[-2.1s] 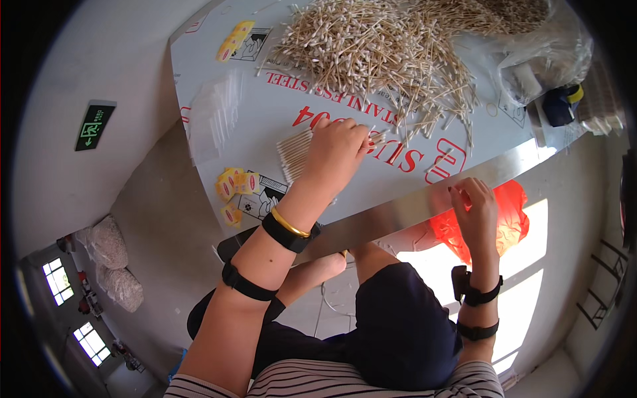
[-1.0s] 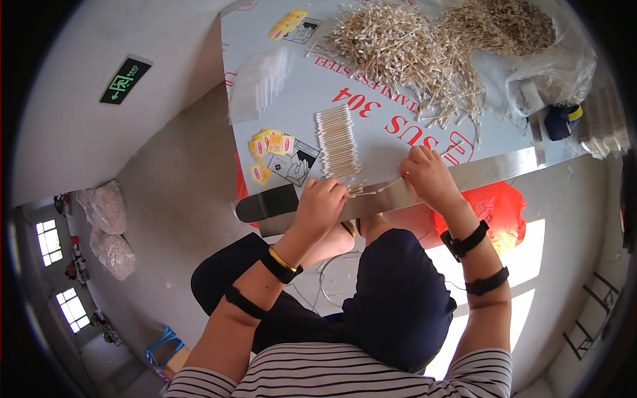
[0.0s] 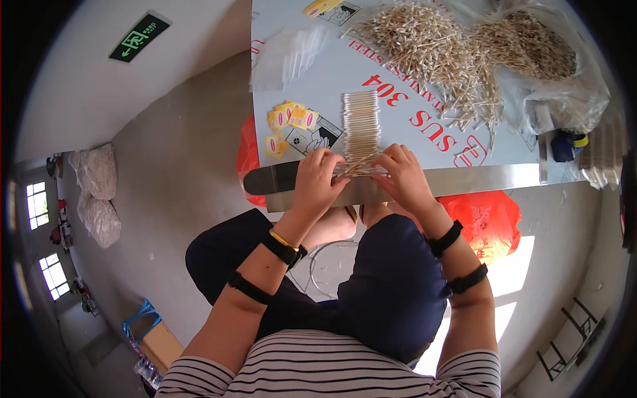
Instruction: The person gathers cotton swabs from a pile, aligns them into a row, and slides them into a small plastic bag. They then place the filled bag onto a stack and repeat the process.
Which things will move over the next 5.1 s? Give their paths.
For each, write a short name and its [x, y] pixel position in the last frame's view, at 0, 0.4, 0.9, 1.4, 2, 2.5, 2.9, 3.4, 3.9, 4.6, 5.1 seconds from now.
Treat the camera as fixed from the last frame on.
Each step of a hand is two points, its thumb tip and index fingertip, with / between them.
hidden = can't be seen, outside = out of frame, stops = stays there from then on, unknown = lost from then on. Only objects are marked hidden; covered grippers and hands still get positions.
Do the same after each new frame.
left hand: [346, 178]/[342, 165] [342, 176]/[339, 164] [342, 171]/[340, 165] [354, 180]/[346, 160] [351, 178]/[345, 165] [348, 174]/[342, 165] [347, 171]/[342, 167] [345, 170]/[341, 163] [352, 170]/[346, 166] [360, 165]/[358, 162] [363, 164]/[361, 161]
right hand: [377, 178]/[376, 165] [371, 168]/[369, 156] [377, 166]/[376, 161] [381, 163]/[381, 158] [372, 165]/[372, 160] [372, 168]/[372, 165] [370, 167]/[370, 165] [379, 163]/[379, 158] [381, 165]/[380, 159] [375, 165]/[376, 159] [385, 165]/[386, 160]

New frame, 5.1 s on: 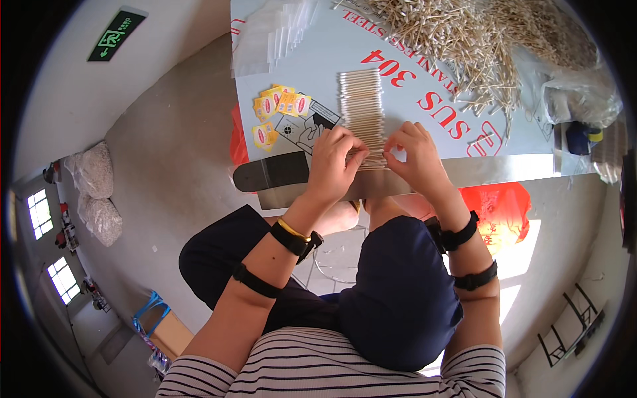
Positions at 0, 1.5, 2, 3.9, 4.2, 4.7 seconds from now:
small bunch of cotton swabs: [373, 160] [367, 164] [367, 164] [357, 163] stops
left hand: [364, 153]/[362, 150] [321, 180]/[326, 170] [340, 232]/[335, 220] [345, 175]/[341, 156] [344, 176]/[341, 159] [340, 180]/[336, 159]
right hand: [390, 153]/[390, 148] [522, 199]/[521, 189] [513, 274]/[515, 261] [373, 151]/[371, 147] stops

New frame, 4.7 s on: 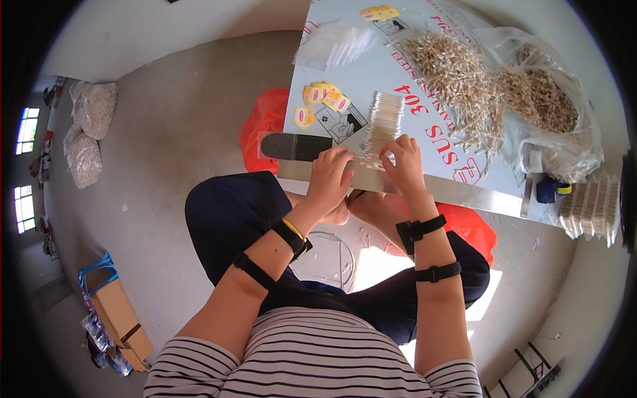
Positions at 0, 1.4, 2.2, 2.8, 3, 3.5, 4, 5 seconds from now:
left hand: [349, 173]/[352, 155] [348, 163]/[346, 160] [345, 165]/[346, 163] [363, 172]/[361, 168] [366, 172]/[363, 169] [360, 174]/[356, 156] [366, 177]/[358, 156] [386, 178]/[388, 176]
right hand: [383, 158]/[383, 152] [379, 161]/[380, 159] [383, 171]/[384, 170] [399, 172]/[400, 167] [397, 179]/[396, 176] [389, 174]/[389, 172] [380, 162]/[380, 163] [403, 161]/[399, 155]

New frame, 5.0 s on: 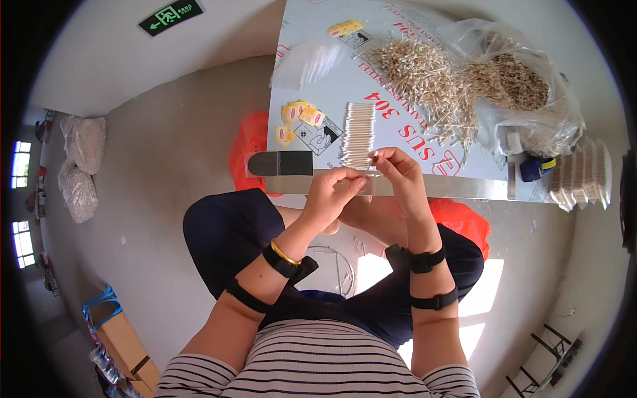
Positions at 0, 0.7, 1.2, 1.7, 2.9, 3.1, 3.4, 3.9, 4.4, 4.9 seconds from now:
single cotton swab: [370, 167] [389, 224] hidden hidden hidden hidden hidden hidden hidden hidden
single cotton swab: hidden hidden hidden hidden hidden hidden [369, 179] [382, 211] [404, 252] [416, 253]
left hand: [364, 177]/[366, 176] [373, 231]/[380, 229] [350, 213]/[348, 204] [338, 178]/[334, 168] [349, 189]/[359, 172] [351, 187]/[357, 170] [357, 181]/[357, 179] [374, 218]/[377, 219] [386, 254]/[393, 254] [388, 264]/[394, 262]
right hand: [377, 159]/[372, 154] [406, 218]/[402, 213] [518, 263]/[525, 258] [395, 176]/[391, 168] [377, 177]/[376, 175] [378, 176]/[378, 175] [379, 184]/[380, 178] [397, 212]/[390, 205] [425, 247]/[411, 243] [447, 245]/[437, 238]

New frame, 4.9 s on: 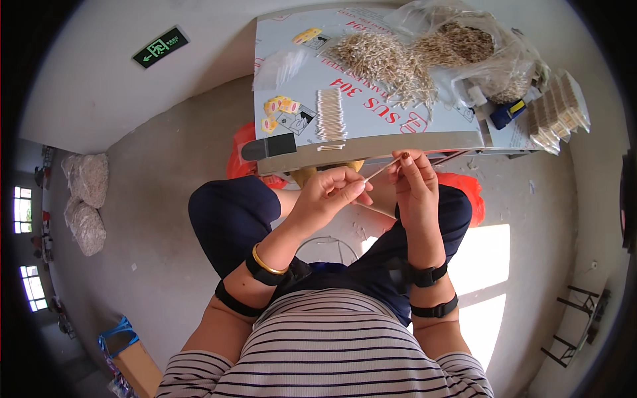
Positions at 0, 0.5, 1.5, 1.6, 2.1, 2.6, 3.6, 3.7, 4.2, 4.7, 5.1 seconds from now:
single cotton swab: [382, 169] [369, 167] [345, 178] [342, 170] hidden hidden hidden hidden hidden hidden hidden
left hand: [358, 181]/[368, 187] [349, 174]/[350, 175] [335, 177]/[335, 176] [333, 176]/[332, 172] [324, 163]/[315, 152] [326, 162]/[316, 148] [328, 161]/[319, 147] [328, 161]/[319, 149] [331, 159]/[322, 147] stops
right hand: [407, 157]/[396, 152] [389, 166]/[379, 155] [356, 180]/[356, 178] [357, 174]/[358, 171] [342, 146]/[342, 142] [336, 144]/[336, 141] [339, 148]/[338, 145] [339, 148]/[339, 144] [353, 146]/[349, 140] stops

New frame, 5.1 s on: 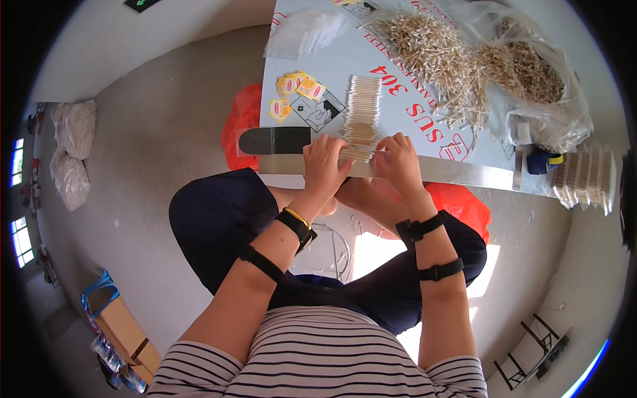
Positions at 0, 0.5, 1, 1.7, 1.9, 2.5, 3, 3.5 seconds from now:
single cotton swab: hidden hidden hidden hidden hidden [359, 140] [372, 193] [394, 267]
left hand: [350, 162]/[346, 146] [348, 153]/[347, 151] [346, 152]/[346, 151] [349, 149]/[351, 150] [349, 150]/[350, 151] [347, 146]/[347, 144] [368, 191]/[376, 181] [379, 266]/[397, 255]
right hand: [378, 157]/[380, 151] [374, 156]/[378, 151] [374, 154]/[376, 150] [375, 158]/[377, 155] [375, 157]/[377, 155] [376, 155]/[378, 153] [393, 178]/[385, 174] [431, 260]/[417, 256]

